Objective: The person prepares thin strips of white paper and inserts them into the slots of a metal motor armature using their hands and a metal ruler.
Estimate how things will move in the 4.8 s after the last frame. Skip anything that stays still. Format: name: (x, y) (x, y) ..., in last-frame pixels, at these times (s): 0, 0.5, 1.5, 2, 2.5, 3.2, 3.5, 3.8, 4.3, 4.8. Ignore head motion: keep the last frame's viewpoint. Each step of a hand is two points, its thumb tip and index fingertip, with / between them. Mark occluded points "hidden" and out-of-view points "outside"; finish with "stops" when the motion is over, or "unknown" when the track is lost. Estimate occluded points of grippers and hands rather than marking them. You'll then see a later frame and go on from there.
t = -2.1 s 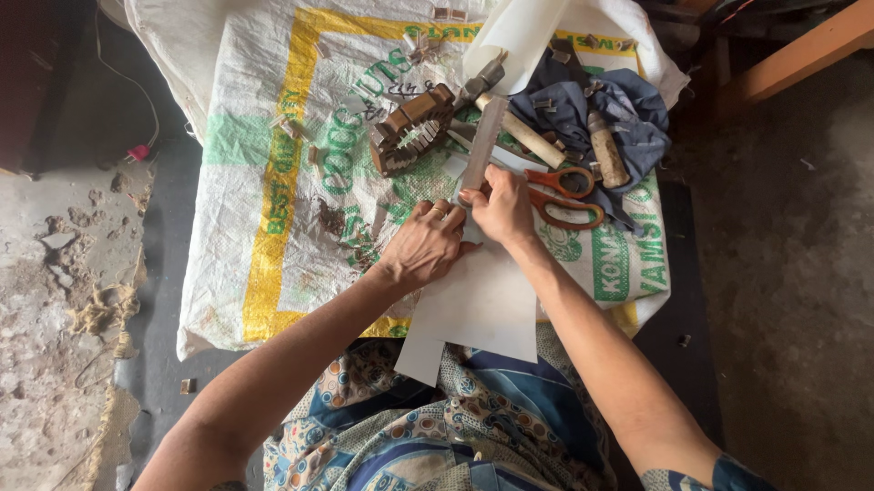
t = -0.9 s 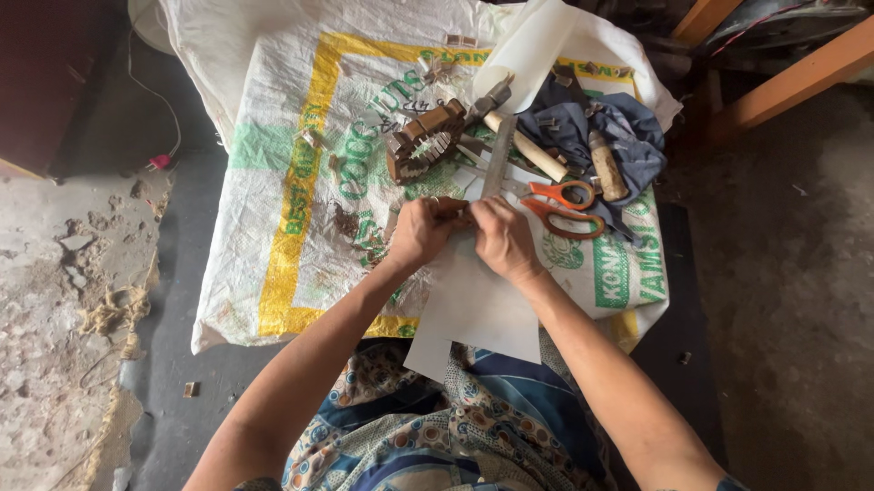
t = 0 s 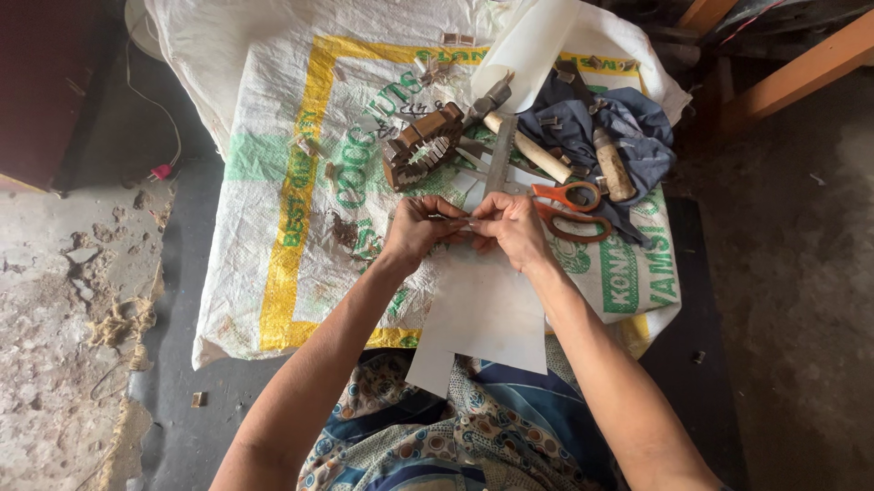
small white paper strip: (467, 222) (460, 223) (447, 209) hidden hidden hidden hidden hidden hidden hidden
left hand: (460, 222)/(460, 218) (448, 219)/(449, 215) (440, 206)/(437, 209) (441, 210)/(437, 208) (386, 168)/(374, 158) (398, 179)/(392, 140) (398, 178)/(400, 144) stops
right hand: (472, 222)/(473, 218) (466, 236)/(464, 214) (447, 227)/(446, 204) (444, 221)/(448, 213) (435, 185)/(437, 181) (440, 172)/(439, 172) (437, 177)/(436, 174) (434, 176)/(432, 174) (432, 176)/(430, 175) (439, 179)/(433, 182)

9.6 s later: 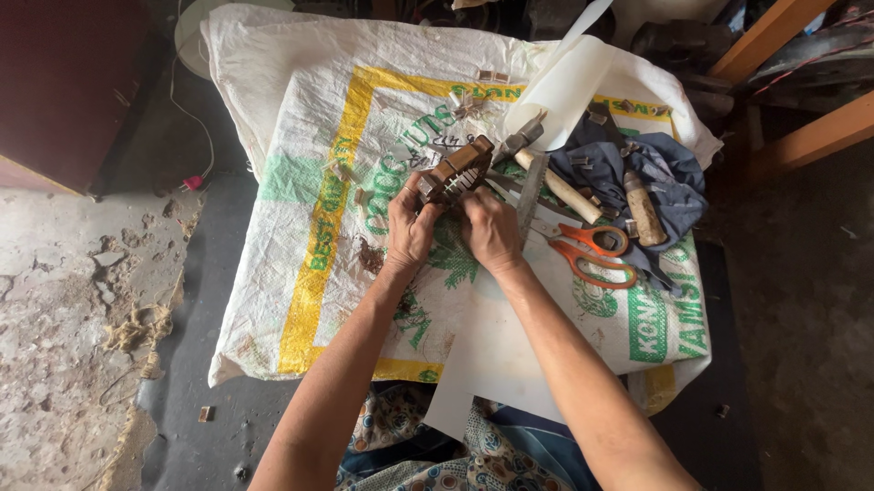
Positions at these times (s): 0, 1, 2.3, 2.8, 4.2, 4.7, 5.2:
left hand: (433, 208)/(436, 174) (441, 214)/(433, 188) (444, 206)/(423, 199) (444, 207)/(415, 190) (446, 217)/(426, 198) (445, 210)/(439, 167) (447, 207)/(446, 196)
right hand: (473, 204)/(468, 202) (462, 209)/(474, 185) (469, 220)/(475, 209) (472, 205)/(469, 204) (464, 198)/(478, 197) (463, 205)/(462, 199) (462, 202)/(453, 189)

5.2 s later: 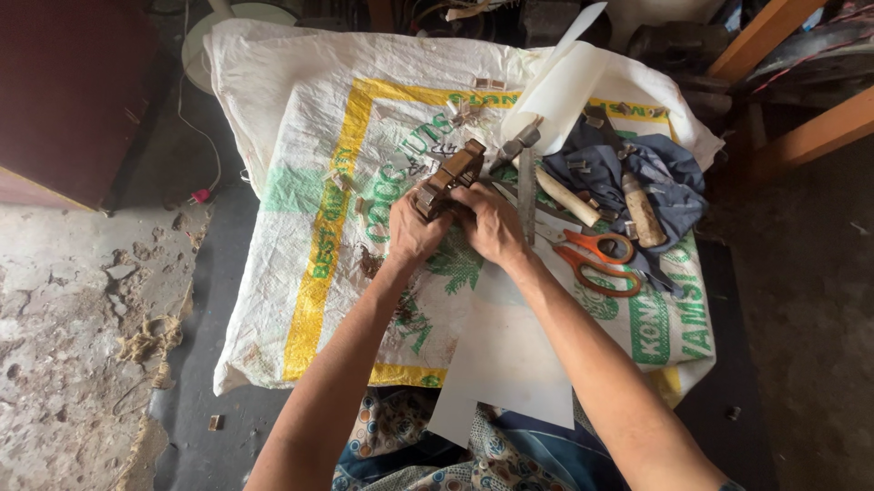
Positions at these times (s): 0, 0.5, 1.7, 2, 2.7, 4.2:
left hand: (445, 211)/(444, 200) (448, 211)/(433, 195) (440, 220)/(431, 170) (440, 221)/(425, 194) (440, 189)/(443, 167) (434, 224)/(430, 202)
right hand: (460, 206)/(451, 193) (469, 211)/(465, 206) (471, 213)/(462, 214) (492, 178)/(502, 158) (432, 211)/(444, 206) (453, 218)/(450, 212)

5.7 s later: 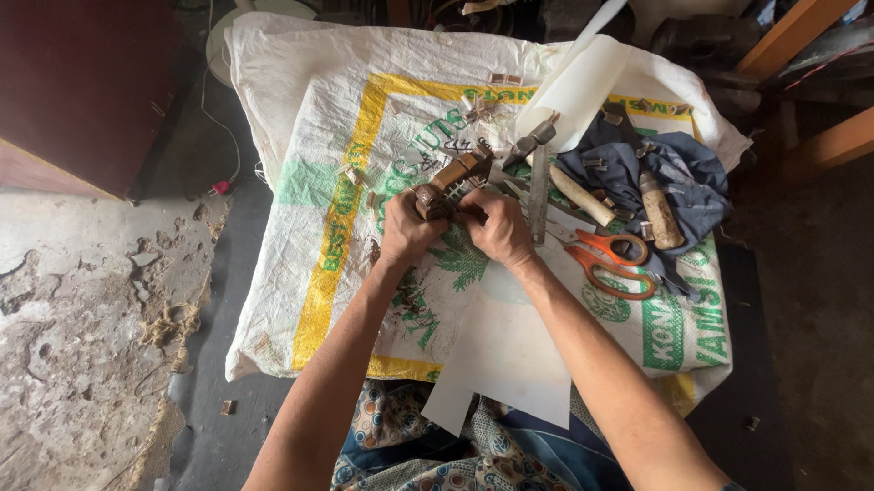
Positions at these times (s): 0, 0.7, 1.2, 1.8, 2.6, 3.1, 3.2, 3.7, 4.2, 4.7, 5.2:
brown slotted metal motor core: (455, 183) (455, 181) (457, 181) (465, 180) (474, 173) (477, 177) stops
left hand: (440, 222)/(433, 211) (441, 218)/(432, 206) (441, 222)/(431, 212) (461, 231)/(445, 161) (461, 175)/(470, 159) (467, 182)/(465, 179) (464, 194)/(474, 154) (455, 211)/(445, 208) (458, 218)/(450, 206) (458, 216)/(454, 191) (460, 215)/(456, 184)
right hand: (462, 213)/(465, 207) (462, 214)/(467, 207) (465, 214)/(465, 201) (475, 209)/(472, 194) (493, 160)/(507, 125) (481, 207)/(486, 208) (483, 208)/(488, 206) (482, 207)/(487, 206) (484, 203)/(486, 201) (483, 207)/(486, 209) (480, 216)/(488, 209)

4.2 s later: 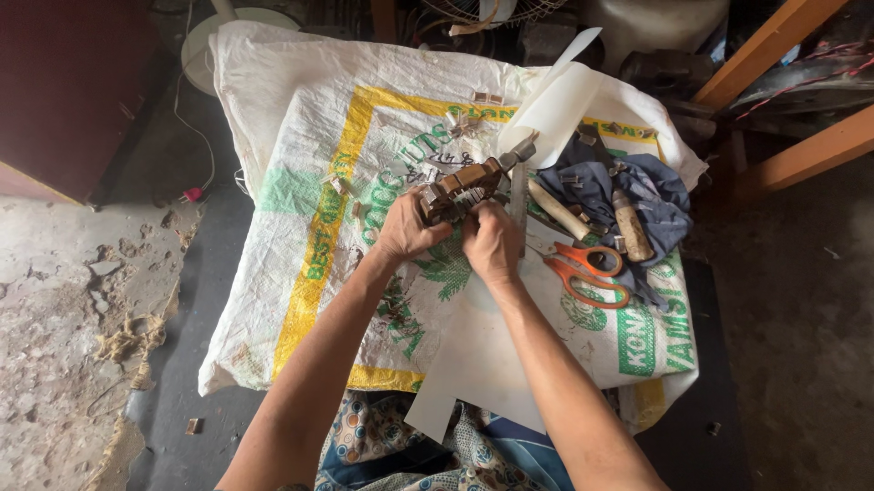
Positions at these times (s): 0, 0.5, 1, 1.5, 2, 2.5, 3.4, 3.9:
left hand: (445, 229)/(437, 217) (446, 227)/(442, 202) (447, 226)/(443, 196) (446, 225)/(441, 195) (446, 226)/(442, 198) (450, 230)/(451, 204) (452, 223)/(447, 199) (456, 247)/(449, 249)
right hand: (470, 215)/(472, 213) (469, 219)/(471, 220) (465, 228)/(473, 220) (474, 220)/(473, 217) (475, 223)/(473, 221) (467, 222)/(472, 225) (469, 226)/(476, 226) (470, 254)/(478, 249)

